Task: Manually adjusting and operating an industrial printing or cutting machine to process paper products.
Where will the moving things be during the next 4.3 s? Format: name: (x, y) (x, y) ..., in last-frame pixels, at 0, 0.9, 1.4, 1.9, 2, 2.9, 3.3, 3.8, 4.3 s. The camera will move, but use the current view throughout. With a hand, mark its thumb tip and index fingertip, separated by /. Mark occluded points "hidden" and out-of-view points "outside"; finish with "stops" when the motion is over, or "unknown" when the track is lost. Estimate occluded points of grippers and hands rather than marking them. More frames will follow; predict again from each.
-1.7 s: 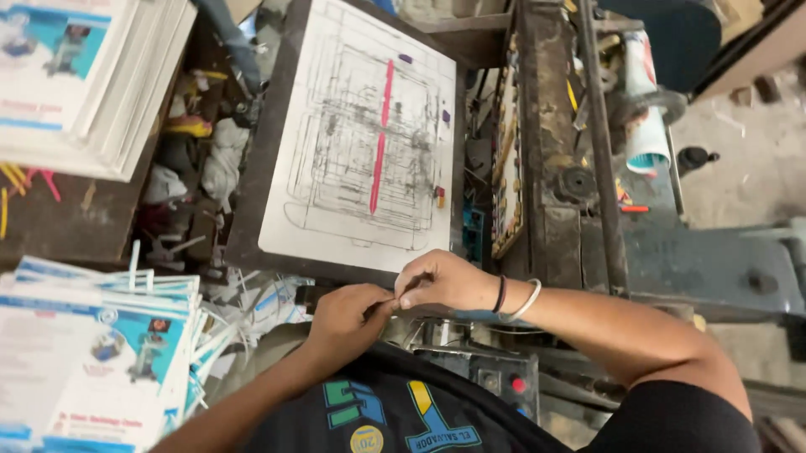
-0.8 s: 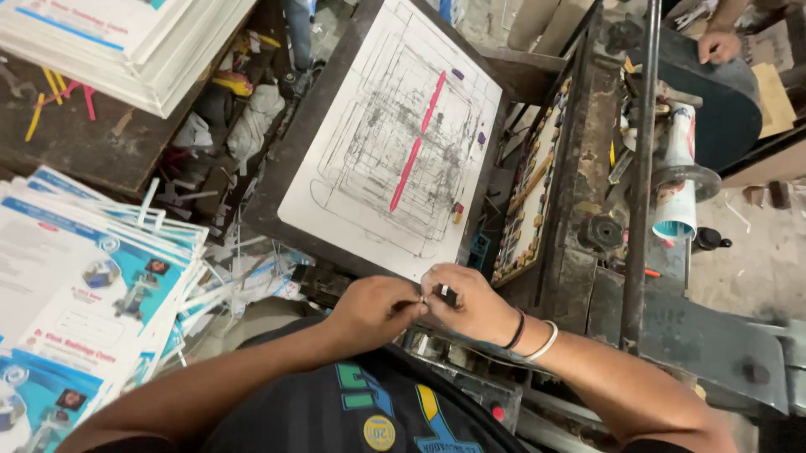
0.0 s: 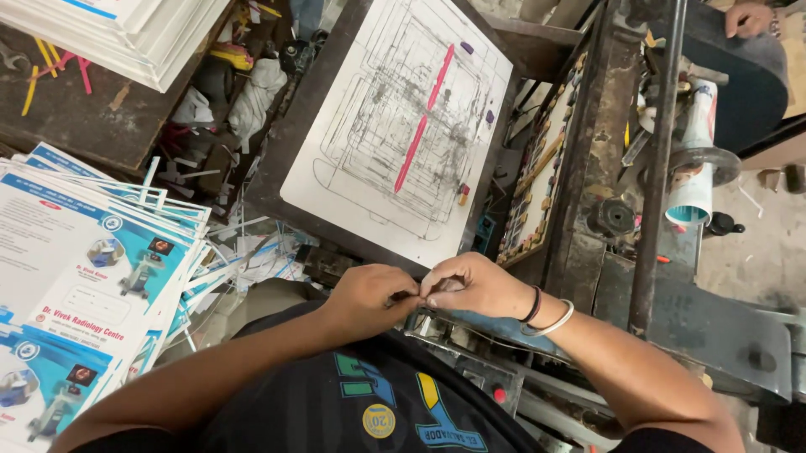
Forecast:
left hand: (420, 304)/(415, 296) (419, 314)/(411, 306) (414, 314)/(406, 307) (407, 295)/(400, 289) (402, 295)/(397, 289) (389, 298)/(384, 294) (388, 290)/(389, 282) stops
right hand: (433, 302)/(423, 297) (427, 301)/(429, 292) (427, 321)/(424, 310) (416, 296)/(413, 291) (413, 297)/(410, 291) (393, 296)/(402, 294) (393, 292)/(403, 287) (389, 295)/(393, 288) (390, 299)/(392, 291)

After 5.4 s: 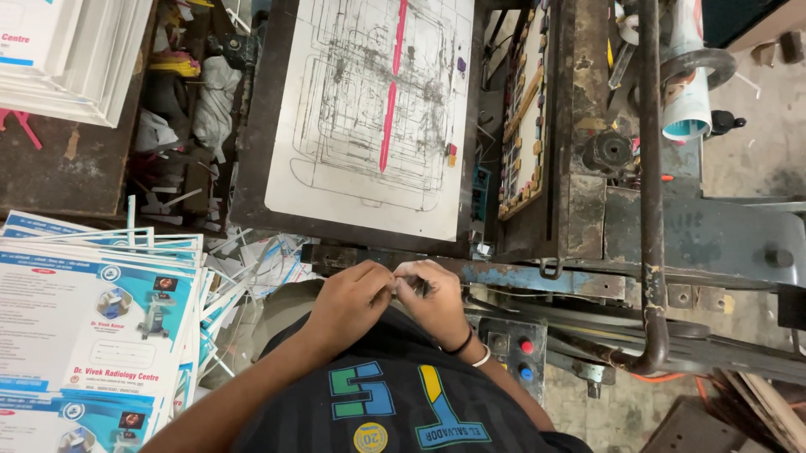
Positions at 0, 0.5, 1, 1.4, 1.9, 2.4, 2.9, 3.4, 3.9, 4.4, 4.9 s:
left hand: (389, 291)/(388, 285) (393, 296)/(382, 298) (387, 283)/(374, 287) (390, 289)/(383, 286) (389, 292)/(385, 289) (385, 282)/(374, 285) (385, 280)/(378, 283) (390, 291)/(381, 297) (386, 280)/(394, 265) (385, 281)/(379, 277) (382, 280)/(375, 275)
right hand: (398, 282)/(397, 275) (399, 284)/(396, 286) (397, 279)/(400, 271) (401, 279)/(418, 276) (402, 273)/(415, 264) (402, 272)/(419, 270) (403, 273)/(416, 265) (408, 267)/(418, 261) (400, 270)/(393, 266) (397, 275)/(394, 268) (399, 281)/(393, 273)

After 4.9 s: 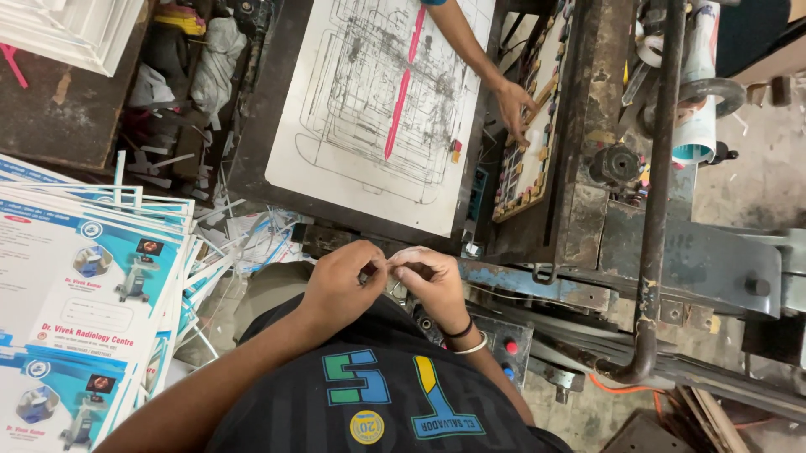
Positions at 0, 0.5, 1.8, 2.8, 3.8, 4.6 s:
left hand: (384, 270)/(379, 264) (387, 270)/(383, 261) (386, 269)/(374, 272) (396, 280)/(397, 267) (403, 278)/(386, 272) (388, 270)/(381, 266)
right hand: (398, 272)/(393, 263) (399, 266)/(416, 263) (400, 255)/(419, 261) (411, 243)/(417, 246) (410, 261)/(412, 256) (402, 264)/(403, 259)

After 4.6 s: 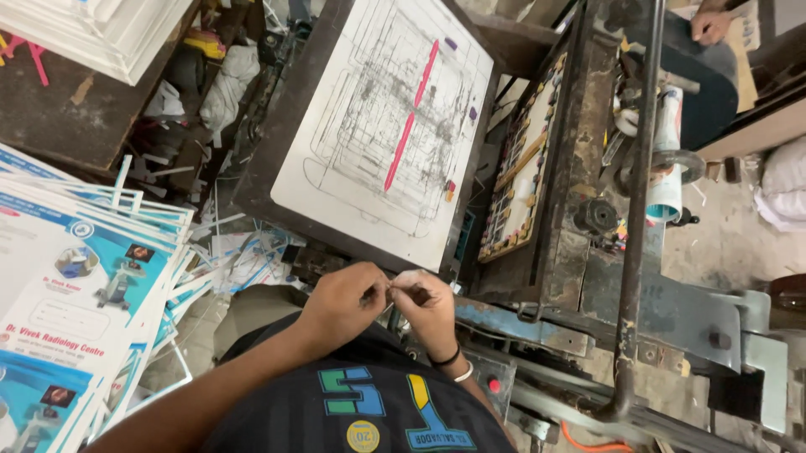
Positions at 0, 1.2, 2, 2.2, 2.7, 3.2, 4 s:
left hand: (384, 293)/(378, 289) (385, 299)/(379, 292) (385, 299)/(388, 287) (386, 297)/(389, 285) (378, 296)/(374, 291) (379, 296)/(366, 293) (384, 295)/(360, 294)
right hand: (394, 292)/(395, 287) (391, 289)/(404, 292) (396, 276)/(410, 286) (397, 279)/(413, 286) (390, 287)/(406, 288) (388, 298)/(402, 299) (389, 297)/(403, 300)

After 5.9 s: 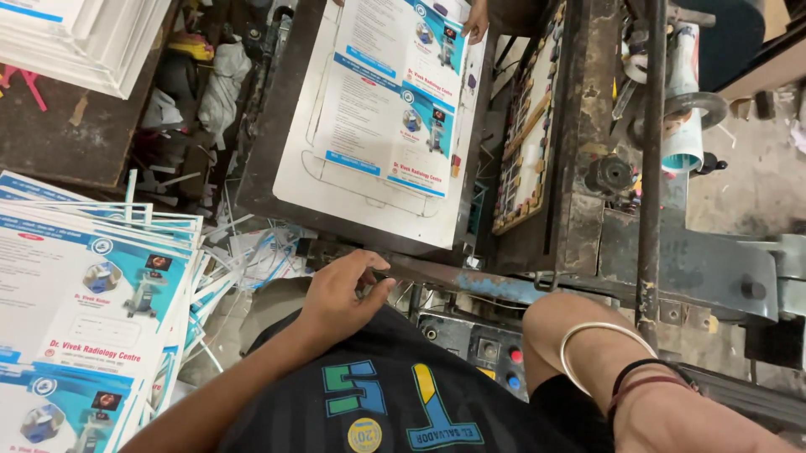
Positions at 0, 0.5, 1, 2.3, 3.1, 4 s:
left hand: (391, 282)/(382, 263) (392, 284)/(382, 264) (386, 283)/(377, 266) (371, 262)/(370, 246) (381, 271)/(382, 264) (390, 289)/(391, 277)

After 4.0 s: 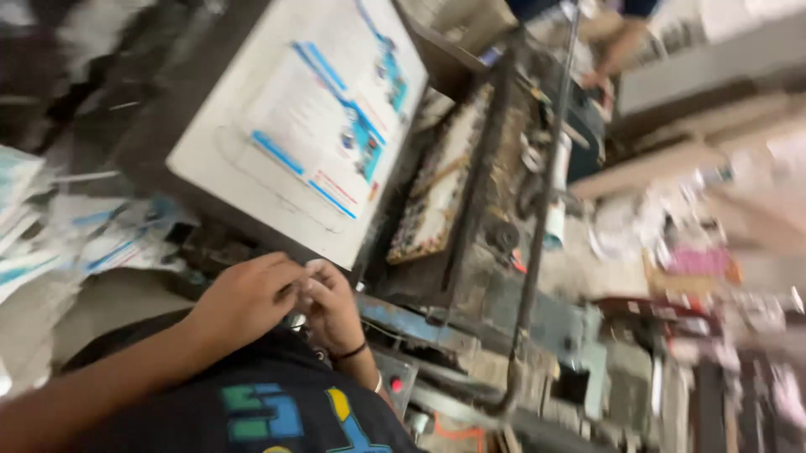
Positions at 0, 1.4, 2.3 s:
left hand: (299, 291)/(303, 280) (284, 271)/(276, 264) (232, 289)/(237, 265)
right hand: (307, 283)/(308, 275) (285, 269)/(284, 265) (439, 295)/(431, 296)

